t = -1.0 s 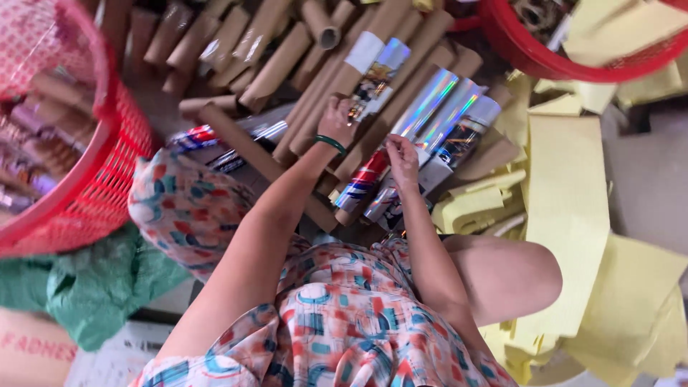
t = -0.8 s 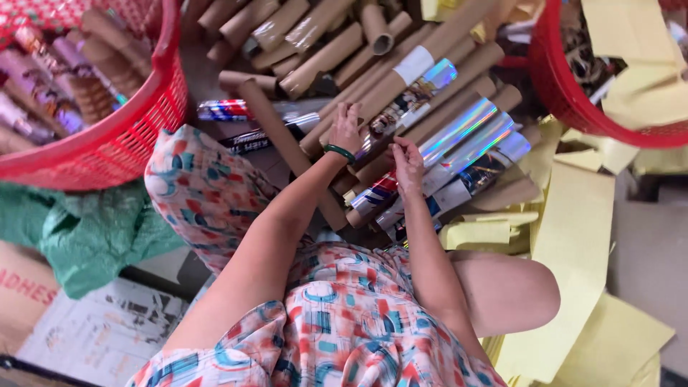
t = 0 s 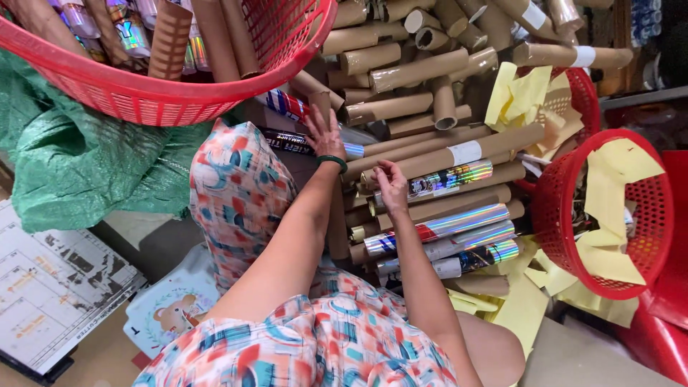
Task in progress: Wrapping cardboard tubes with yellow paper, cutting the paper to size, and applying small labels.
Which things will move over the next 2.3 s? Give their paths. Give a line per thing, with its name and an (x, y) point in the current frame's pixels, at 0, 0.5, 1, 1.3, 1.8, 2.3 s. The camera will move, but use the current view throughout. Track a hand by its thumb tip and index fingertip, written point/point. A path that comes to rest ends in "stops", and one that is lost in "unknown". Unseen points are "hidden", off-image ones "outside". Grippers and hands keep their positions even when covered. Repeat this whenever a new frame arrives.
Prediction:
long brown cardboard tube: (331, 175) (354, 164) (485, 186) (498, 201) (465, 184) (465, 184)
left hand: (333, 135)/(333, 108) (362, 129)/(372, 95) (450, 130)/(461, 101) (370, 149)/(387, 122) (353, 153)/(359, 141) (357, 158)/(357, 151)
right hand: (378, 168)/(379, 161) (393, 166)/(398, 156) (449, 187)/(490, 181) (444, 200)/(484, 179) (394, 178)/(409, 144) (390, 189)/(395, 153)

